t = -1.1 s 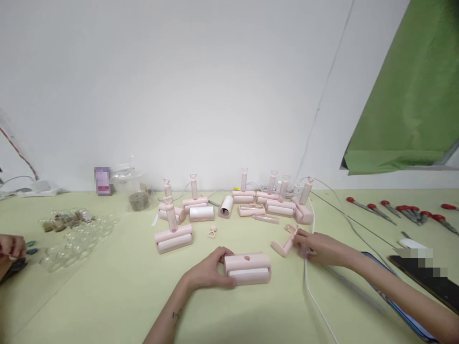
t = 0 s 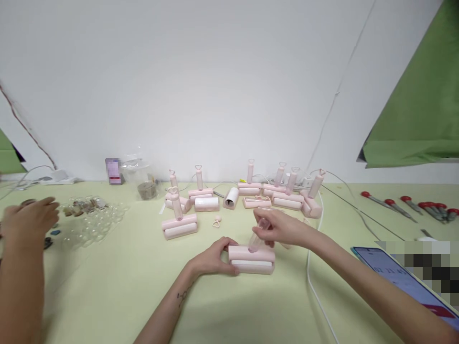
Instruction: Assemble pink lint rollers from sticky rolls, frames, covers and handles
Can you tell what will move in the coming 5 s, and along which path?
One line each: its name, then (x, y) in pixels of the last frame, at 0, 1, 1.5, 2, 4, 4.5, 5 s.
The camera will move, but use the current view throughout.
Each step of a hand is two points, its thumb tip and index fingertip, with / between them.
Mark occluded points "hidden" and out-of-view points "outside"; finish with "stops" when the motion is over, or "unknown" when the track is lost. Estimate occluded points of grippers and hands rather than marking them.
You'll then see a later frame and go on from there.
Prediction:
pink lint roller head with white roll: (252, 258) (248, 264) (243, 262) (247, 263) (252, 263) (222, 263) (178, 235)
translucent roller cover: (252, 270) (254, 273) (245, 274) (247, 275) (252, 271) (224, 274) (179, 244)
translucent pink roller handle: (257, 236) (255, 242) (246, 244) (246, 244) (245, 243) (218, 244) (172, 218)
pink handle cap with loop: (217, 222) (217, 222) (217, 222) (242, 203) (243, 226) (216, 227) (168, 201)
left hand: (238, 275)/(239, 250) (249, 291)/(232, 269) (229, 287)/(229, 246) (262, 232)/(248, 225) unknown
right hand: (257, 232)/(265, 231) (251, 230)/(255, 237) (218, 214)/(215, 214) (240, 204)/(235, 203) (233, 235)/(221, 231) unknown

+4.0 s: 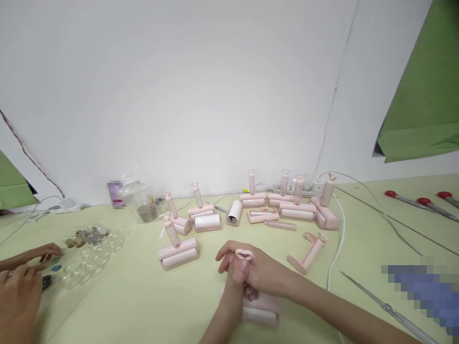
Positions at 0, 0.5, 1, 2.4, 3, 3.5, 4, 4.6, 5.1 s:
pink lint roller head with white roll: (258, 307) (225, 301) (177, 264) stops
translucent roller cover: (258, 320) (228, 315) (178, 275) stops
translucent pink roller handle: (247, 279) (220, 275) (171, 244) stops
pink handle cap with loop: (245, 255) (216, 254) (164, 226) stops
white sticky roll: (207, 222) (207, 222) (207, 222) (266, 251) (274, 258) (268, 280) (269, 289) (244, 254) (263, 269)
translucent roller cover: (208, 228) (208, 228) (208, 228) (255, 232) (229, 242) (237, 238) (232, 242) stops
pink roll end plug: hidden hidden hidden (254, 263) (263, 247) (255, 284) (251, 259) (226, 247) (267, 279)

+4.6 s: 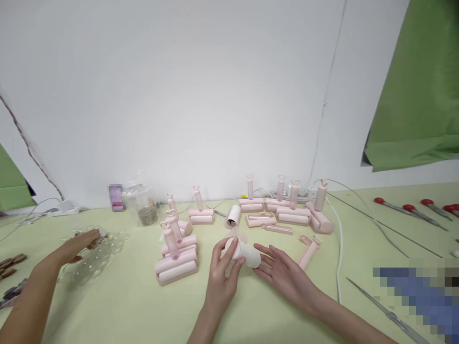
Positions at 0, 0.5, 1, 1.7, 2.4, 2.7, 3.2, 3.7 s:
white sticky roll: (243, 253) (261, 269) (246, 283) (238, 274) (256, 284) (256, 284) (250, 284) (250, 298)
pink roller frame: (308, 253) (308, 253) (308, 253) (289, 256) (271, 289) (271, 290) (266, 292) (267, 307)
pink roll end plug: (227, 246) (265, 276) (247, 306) (247, 289) (267, 311) (266, 311) (255, 312) (243, 336)
left hand: (237, 257)/(237, 238) (267, 291)/(261, 259) (248, 257)/(251, 258) (234, 249)/(238, 253) (250, 260)/(245, 250) (251, 260)/(246, 249) (266, 273)/(247, 248) (281, 321)/(268, 275)
right hand: (268, 244)/(256, 243) (260, 278)/(255, 245) (262, 265)/(254, 237) (275, 231)/(266, 236) (262, 250)/(254, 249) (262, 250)/(254, 251) (260, 251)/(254, 249) (275, 291)/(273, 282)

